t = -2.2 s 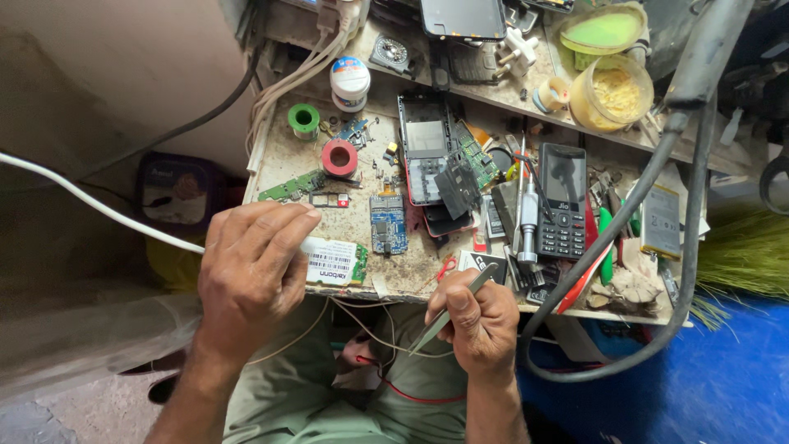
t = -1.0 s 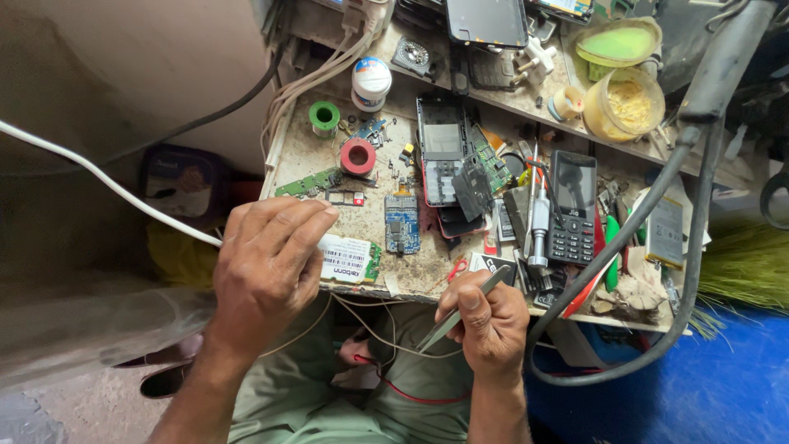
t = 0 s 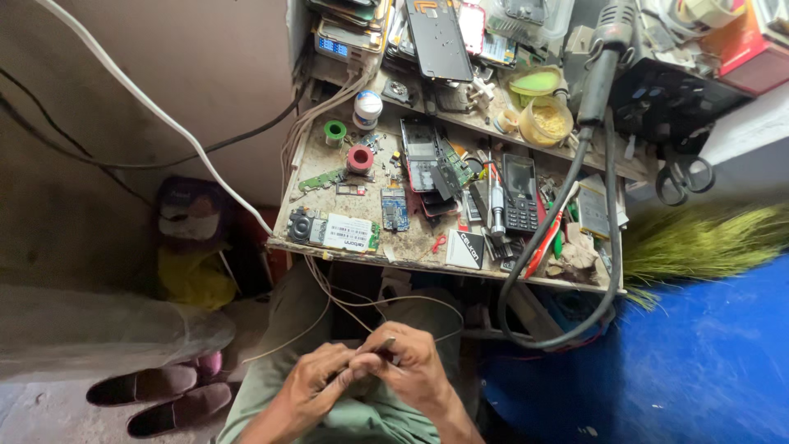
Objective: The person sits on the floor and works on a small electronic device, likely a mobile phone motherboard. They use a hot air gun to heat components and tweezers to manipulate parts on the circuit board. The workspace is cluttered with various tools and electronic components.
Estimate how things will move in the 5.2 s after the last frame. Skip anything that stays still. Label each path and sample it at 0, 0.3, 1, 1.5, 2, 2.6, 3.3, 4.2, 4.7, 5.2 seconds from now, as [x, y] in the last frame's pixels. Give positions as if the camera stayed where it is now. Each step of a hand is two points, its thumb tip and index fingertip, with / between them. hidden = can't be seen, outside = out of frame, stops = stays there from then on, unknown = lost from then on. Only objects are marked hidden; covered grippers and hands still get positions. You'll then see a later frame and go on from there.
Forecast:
metal tweezers: [377, 349] [348, 339] hidden hidden [268, 339] [276, 342] [281, 353] hidden hidden [300, 361]
grey hot air gun: [607, 59] [607, 59] [607, 59] [607, 59] [607, 59] [607, 59] [557, 56] [434, 333] [457, 348] [486, 250]
left hand: [360, 374]/[364, 361] [338, 363]/[349, 362] unknown
right hand: [355, 361]/[361, 356] [389, 353]/[392, 342] [671, 98]/[686, 98] [678, 79]/[682, 88] [595, 117]/[614, 111] [599, 120]/[613, 108] [540, 92]/[572, 89] [434, 390]/[467, 378] [463, 380]/[500, 361] [549, 234]/[538, 215]

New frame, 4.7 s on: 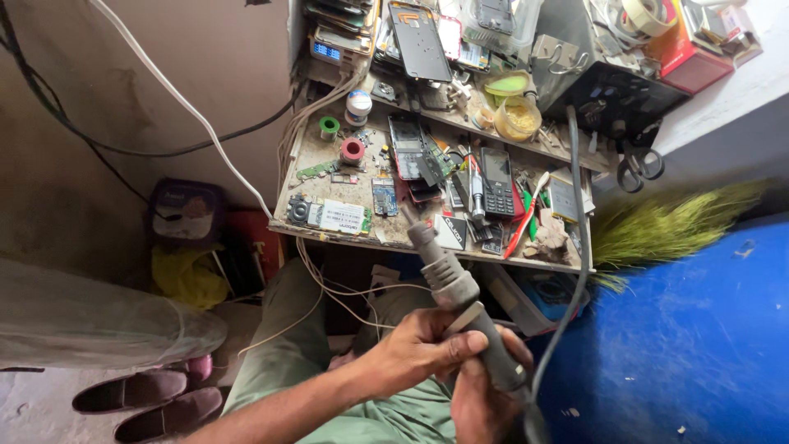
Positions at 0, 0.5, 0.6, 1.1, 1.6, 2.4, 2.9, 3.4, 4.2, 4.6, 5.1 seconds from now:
metal tweezers: hidden [310, 346] [302, 337] [301, 338] [277, 317] [324, 222] stops
grey hot air gun: [469, 313] [505, 224] [484, 207] [445, 186] [519, 195] [512, 209] [506, 208] [505, 208] [504, 209] [494, 198] [480, 191]
left hand: [478, 343]/[480, 350] [316, 319]/[333, 339] [305, 321]/[321, 343] [306, 322]/[312, 350] [286, 320]/[303, 318] [348, 236]/[338, 214] stops
right hand: [470, 354]/[504, 338] [552, 207]/[542, 197] [519, 184]/[519, 179] [454, 154]/[465, 155] [571, 179]/[553, 173] [567, 196]/[546, 193] [554, 195]/[539, 191] [553, 195]/[537, 192] [551, 193]/[534, 192] [532, 169]/[526, 174] [509, 161]/[509, 164]

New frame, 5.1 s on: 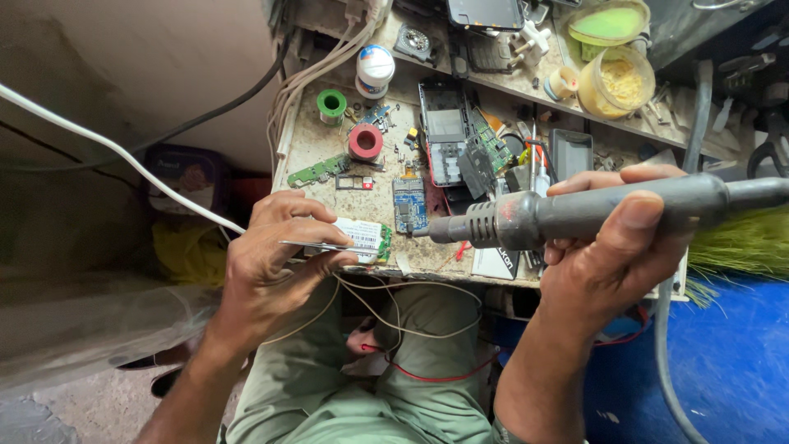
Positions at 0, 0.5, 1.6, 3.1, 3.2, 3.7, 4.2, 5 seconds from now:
grey hot air gun: [567, 216] [537, 211] [489, 208] [483, 210] [482, 210] [482, 210] [483, 211] [771, 255]
right hand: [648, 198]/[628, 177] [600, 192]/[593, 172] [509, 194]/[524, 171] [496, 193]/[515, 171] [495, 194]/[515, 171] [494, 193]/[514, 171] [496, 193]/[516, 172] outside/[729, 261]

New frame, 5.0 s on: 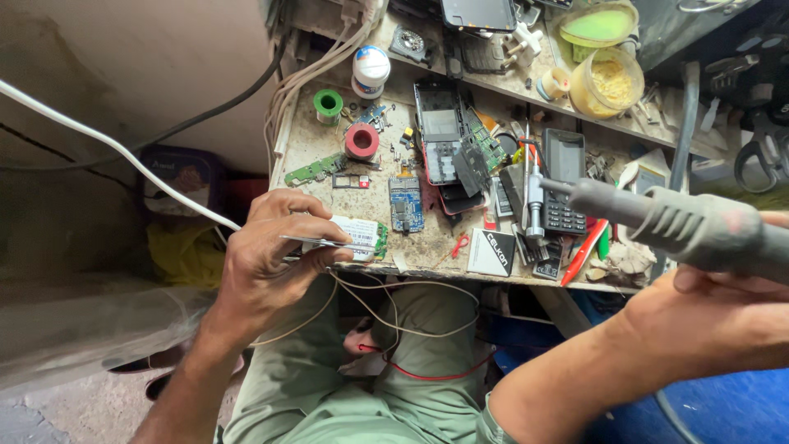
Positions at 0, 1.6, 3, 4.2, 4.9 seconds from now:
metal tweezers: [325, 242] [322, 241] [320, 227] [313, 221] [316, 229]
grey hot air gun: [758, 247] [771, 252] outside outside outside
left hand: [348, 257]/[340, 236] [349, 258]/[339, 234] [339, 245]/[337, 225] [329, 240]/[329, 219] [334, 242]/[327, 220]
right hand: outside/[718, 254] outside/[733, 247] [733, 22]/[726, 9] [740, 93]/[787, 64] [662, 169]/[699, 141]

